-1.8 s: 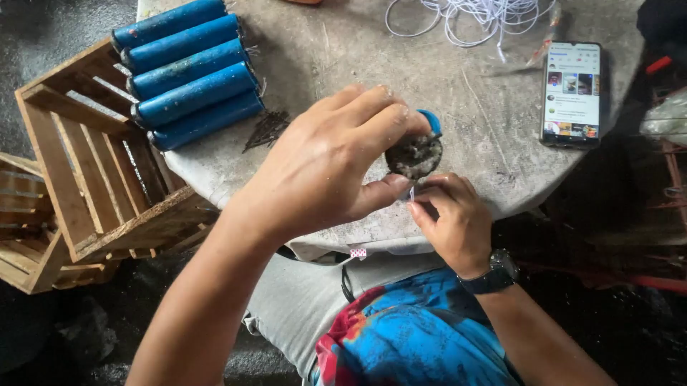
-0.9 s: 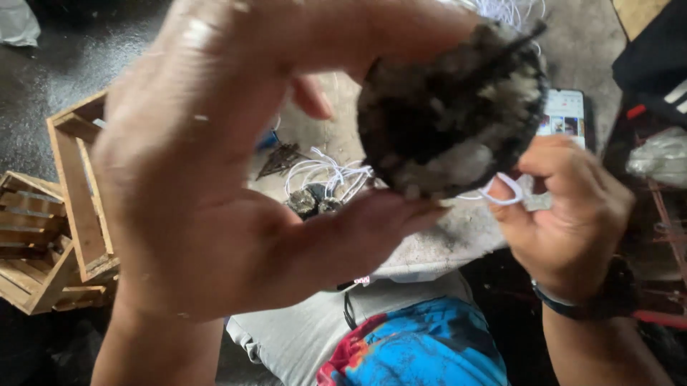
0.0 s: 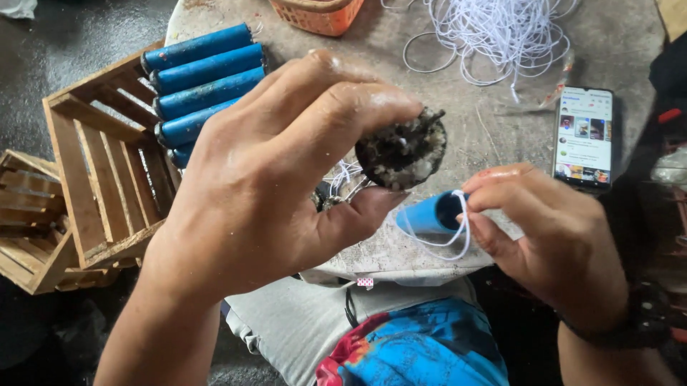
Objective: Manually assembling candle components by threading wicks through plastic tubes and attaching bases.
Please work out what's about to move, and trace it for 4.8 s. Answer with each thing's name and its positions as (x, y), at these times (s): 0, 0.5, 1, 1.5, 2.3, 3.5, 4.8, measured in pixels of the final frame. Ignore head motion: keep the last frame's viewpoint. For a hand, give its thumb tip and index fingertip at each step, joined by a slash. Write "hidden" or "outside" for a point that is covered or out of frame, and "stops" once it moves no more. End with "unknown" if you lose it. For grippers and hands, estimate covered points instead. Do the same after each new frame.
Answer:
round wax-crusted metal base: (400, 149) (396, 141) (427, 157) (452, 170) (466, 167) (491, 169) (450, 199)
white wick string: (442, 238) (421, 215) (430, 230) hidden hidden hidden hidden
left hand: (400, 178)/(409, 106) (390, 163)/(395, 94) (413, 177)/(421, 112) (433, 196)/(447, 121) (463, 187)/(458, 132) (483, 187)/(489, 131) (450, 237)/(446, 170)
right hand: (467, 212)/(473, 209) (462, 213)/(461, 190) (446, 232)/(447, 216) (461, 227)/(484, 194) (457, 227)/(502, 214) (462, 209)/(465, 177) (435, 234)/(467, 185)

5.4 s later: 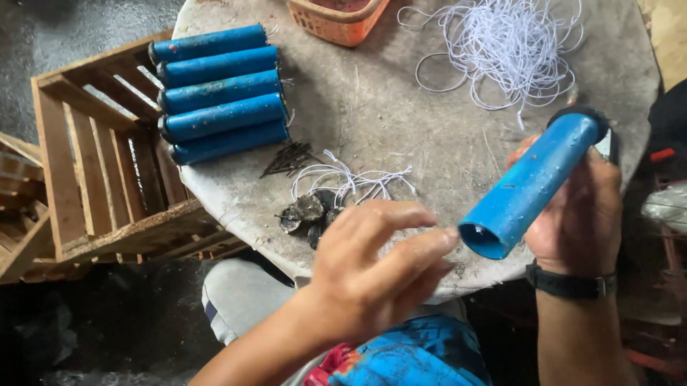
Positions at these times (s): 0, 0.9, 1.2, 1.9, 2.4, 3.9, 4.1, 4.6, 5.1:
blue plastic tube: (531, 182) (453, 176) (430, 217) (421, 259) stops
round wax-crusted metal base: (580, 121) hidden hidden hidden (370, 252) (370, 252) hidden hidden hidden
white wick string: hidden hidden hidden (446, 184) (522, 230) (467, 230) (463, 237) stops
left hand: (446, 262)/(453, 238) (438, 160)/(425, 173) (428, 188)/(412, 193) (437, 191)/(435, 185) (256, 171)/(260, 169) (338, 239)/(338, 241) (390, 274)/(387, 284) (425, 262)/(408, 277) (421, 263)/(408, 277)
right hand: (582, 136)/(549, 134) (454, 223)/(436, 227) (508, 229)/(501, 204) (458, 206)/(471, 211) (517, 228)/(518, 224) (464, 224)/(462, 228) (460, 234)/(458, 237) (459, 234)/(461, 239) (459, 234)/(464, 239)

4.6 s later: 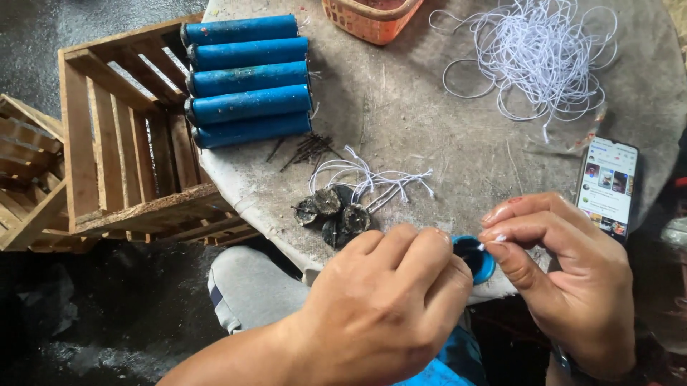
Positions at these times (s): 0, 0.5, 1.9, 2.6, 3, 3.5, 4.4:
blue plastic tube: (470, 258) (470, 258) (456, 256) (457, 247) (448, 255) (448, 255) (439, 264)
round wax-crusted metal base: hidden hidden (419, 245) (427, 228) (423, 235) stops
white wick string: (493, 241) (494, 242) (470, 237) (472, 225) (475, 253) (455, 266) (453, 282)
thin dark metal pin: (465, 261) (464, 255) (448, 263) (457, 250) (458, 263) (461, 261) (456, 278)
left hand: (462, 260)/(441, 274) (458, 261)/(440, 274) (433, 287)/(440, 305) (439, 278)/(418, 290) (441, 279)/(408, 299) (437, 286)/(398, 304) (450, 307)/(411, 321)
right hand: (490, 237)/(491, 243) (490, 237)/(494, 243) (466, 291)/(484, 218) (450, 283)/(484, 219) (478, 252)/(474, 252) (464, 309)/(482, 234) (448, 316)/(474, 274)

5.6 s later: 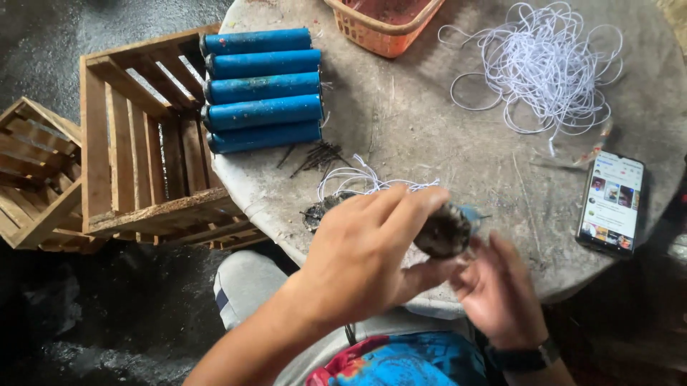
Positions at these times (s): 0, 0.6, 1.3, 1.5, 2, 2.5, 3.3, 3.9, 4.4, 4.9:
blue plastic tube: (464, 223) (470, 231) (478, 229) (473, 224) (455, 227) (469, 222) (459, 222) (443, 213) (446, 210) (446, 203)
round wax-crusted metal base: (441, 231) (471, 228) (482, 227) (479, 221) (470, 219) (479, 216) (463, 216) (454, 205) (455, 202) (461, 199)
left hand: (468, 262)/(443, 202) (483, 265)/(460, 201) (448, 241)/(458, 202) (443, 225)/(456, 195) (434, 215)/(444, 197) (447, 223)/(435, 220) (432, 227)/(434, 195) (419, 214)/(421, 205) (434, 215)/(427, 186) (434, 214)/(429, 196)
right hand: (490, 232)/(461, 231) (506, 286)/(517, 221) (471, 259)/(471, 202) (471, 253)/(469, 197) (465, 250)/(461, 196) (458, 247)/(478, 196) (463, 239)/(449, 192) (453, 226)/(441, 184) (455, 226)/(440, 172) (465, 224)/(469, 181)

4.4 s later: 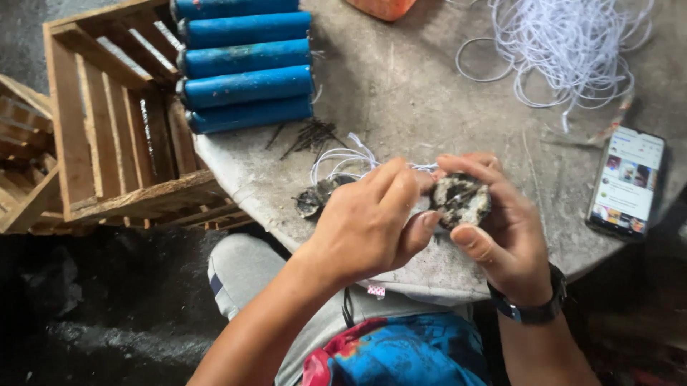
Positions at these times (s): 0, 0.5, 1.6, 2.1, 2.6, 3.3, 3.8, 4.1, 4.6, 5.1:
blue plastic tube: (451, 212) (451, 205) hidden hidden hidden (436, 219) (453, 235) (435, 242) (464, 246) (482, 246)
round wax-crusted metal base: (460, 200) (468, 198) (466, 198) (451, 203) (449, 202) (413, 216) (385, 221) (382, 222) (386, 228) (388, 234)
left hand: (436, 215)/(429, 181) (436, 214)/(431, 193) (444, 217)/(459, 166) (434, 224)/(438, 176) (434, 217)/(437, 175) (420, 241)/(433, 171) (376, 229)/(414, 203) (374, 225)/(400, 217) (379, 240)/(398, 225) (395, 261)/(400, 203)
right hand: (461, 232)/(443, 164) (473, 230)/(478, 177) (475, 222)/(482, 181) (460, 224)/(473, 186) (460, 223)/(483, 196) (415, 236)/(424, 190) (404, 262)/(405, 214) (404, 269)/(397, 215) (402, 267)/(400, 210) (417, 264)/(413, 209)

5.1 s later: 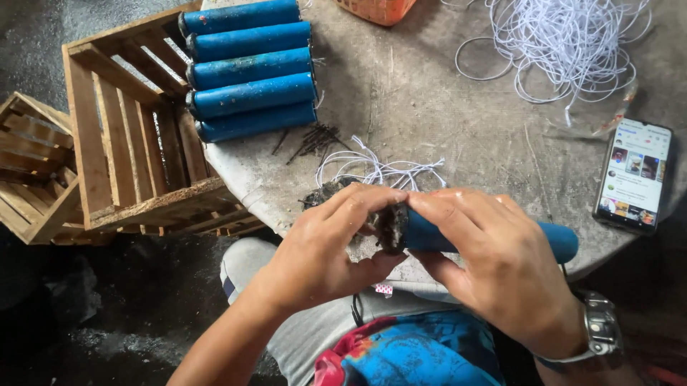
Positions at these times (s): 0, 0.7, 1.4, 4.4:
blue plastic tube: (483, 236) (440, 223) (394, 205) hidden
round wax-crusted metal base: (391, 226) (393, 214) (404, 175) hidden
left hand: (398, 252)/(400, 196) (396, 257)/(384, 183) (399, 234)/(374, 186) (219, 178)/(217, 124)
right hand: (421, 256)/(415, 201) (412, 250)/(409, 194) (388, 221)/(408, 165) (479, 197)/(465, 158)

